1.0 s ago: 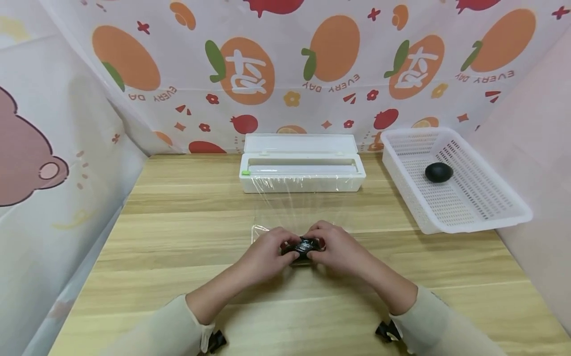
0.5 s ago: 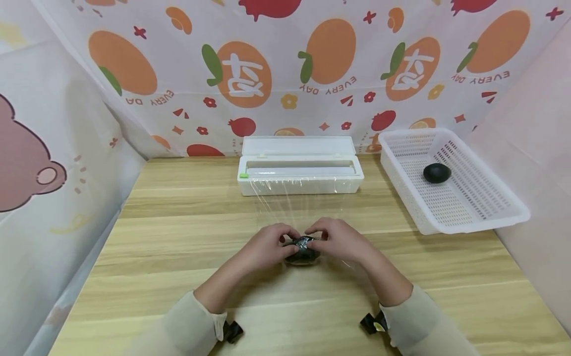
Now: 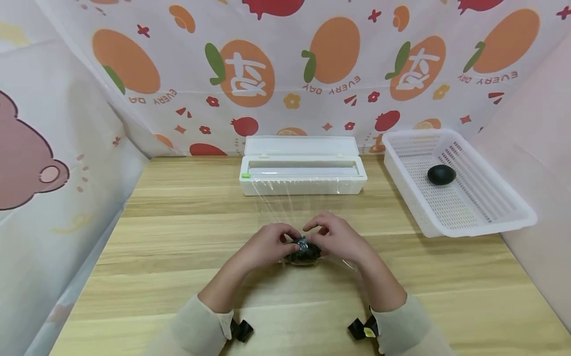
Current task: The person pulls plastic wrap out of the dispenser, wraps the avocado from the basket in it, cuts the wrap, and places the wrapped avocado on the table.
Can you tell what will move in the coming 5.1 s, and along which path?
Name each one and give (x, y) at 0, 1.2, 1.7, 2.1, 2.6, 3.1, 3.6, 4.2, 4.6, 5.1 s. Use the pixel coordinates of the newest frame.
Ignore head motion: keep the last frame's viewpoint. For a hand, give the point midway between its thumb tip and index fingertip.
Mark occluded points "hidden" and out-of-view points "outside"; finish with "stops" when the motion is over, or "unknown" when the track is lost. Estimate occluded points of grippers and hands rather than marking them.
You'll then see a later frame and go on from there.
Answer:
dark green avocado: (303, 252) (303, 244) (303, 239) (302, 236) (302, 232) (301, 231) (301, 228) (300, 225) stops
sheet of clear plastic wrap: (300, 216) (301, 211) (301, 209) (300, 207) (302, 206) stops
left hand: (285, 246) (288, 241) (288, 235) (288, 236) (287, 229) (286, 226) (289, 228) (286, 225) (281, 227) (269, 220)
right hand: (290, 236) (289, 238) (290, 236) (291, 228) (289, 225) (291, 226) (291, 219) (291, 209) (284, 219) (285, 216)

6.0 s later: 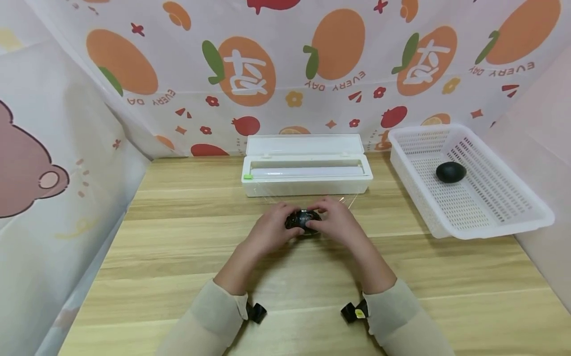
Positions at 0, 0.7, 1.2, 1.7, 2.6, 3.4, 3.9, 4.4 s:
dark green avocado: (303, 222) (308, 216) (305, 213) (304, 210) (303, 204) stops
left hand: (287, 222) (294, 219) (293, 213) (289, 213) (286, 207) (285, 201) (286, 201) (278, 202)
right hand: (291, 216) (293, 208) (294, 200) (291, 204) (290, 205) (289, 201) (296, 190) (290, 199)

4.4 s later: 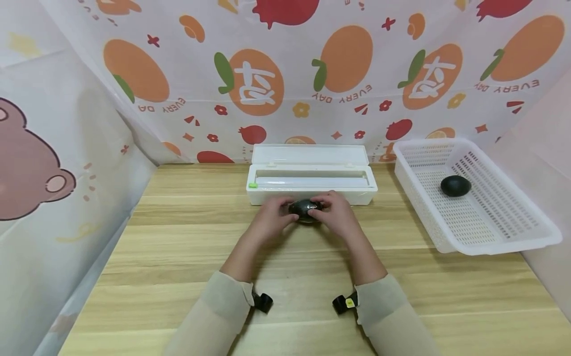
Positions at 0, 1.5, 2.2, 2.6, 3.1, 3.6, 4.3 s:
left hand: (282, 210) (279, 212) (277, 209) (270, 206) (244, 183) stops

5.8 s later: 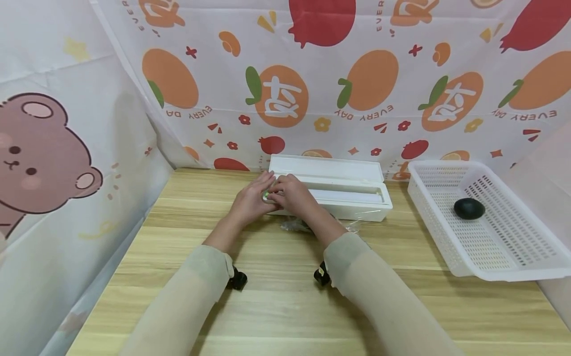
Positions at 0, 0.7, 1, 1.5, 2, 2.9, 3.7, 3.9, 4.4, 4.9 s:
right hand: (251, 196) (251, 195) (253, 196) (261, 196) (265, 195) (265, 196) (292, 197) (300, 197) (310, 198) (325, 199)

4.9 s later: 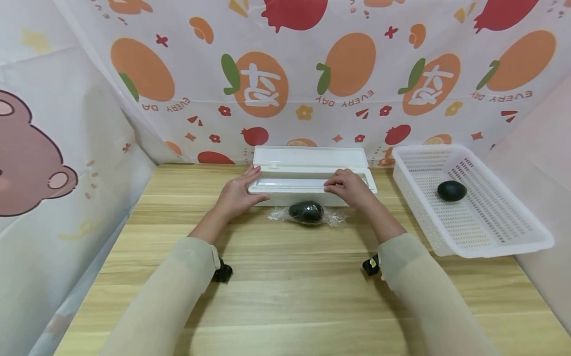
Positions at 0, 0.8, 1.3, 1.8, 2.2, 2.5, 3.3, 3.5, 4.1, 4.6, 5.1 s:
left hand: (250, 184) (250, 184) (250, 183) (250, 184) (250, 184) (250, 183) (250, 183) (250, 183) (246, 194) (288, 212) (286, 219)
right hand: (309, 188) (341, 188) (352, 187) (356, 186) (357, 185) (330, 191) (312, 200) (305, 202) (298, 213) stops

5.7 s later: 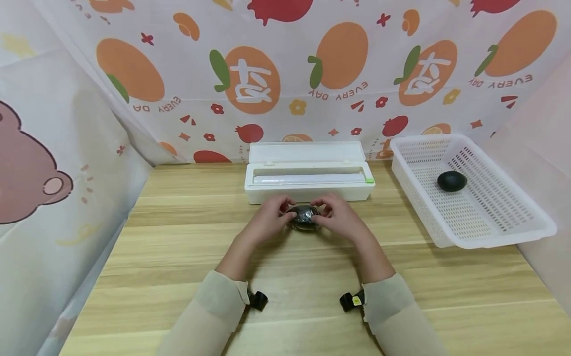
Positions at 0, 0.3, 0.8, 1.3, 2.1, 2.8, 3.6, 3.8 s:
left hand: (281, 210) (281, 214) (283, 213) (287, 207) (283, 204) (286, 225) (288, 211) (289, 212)

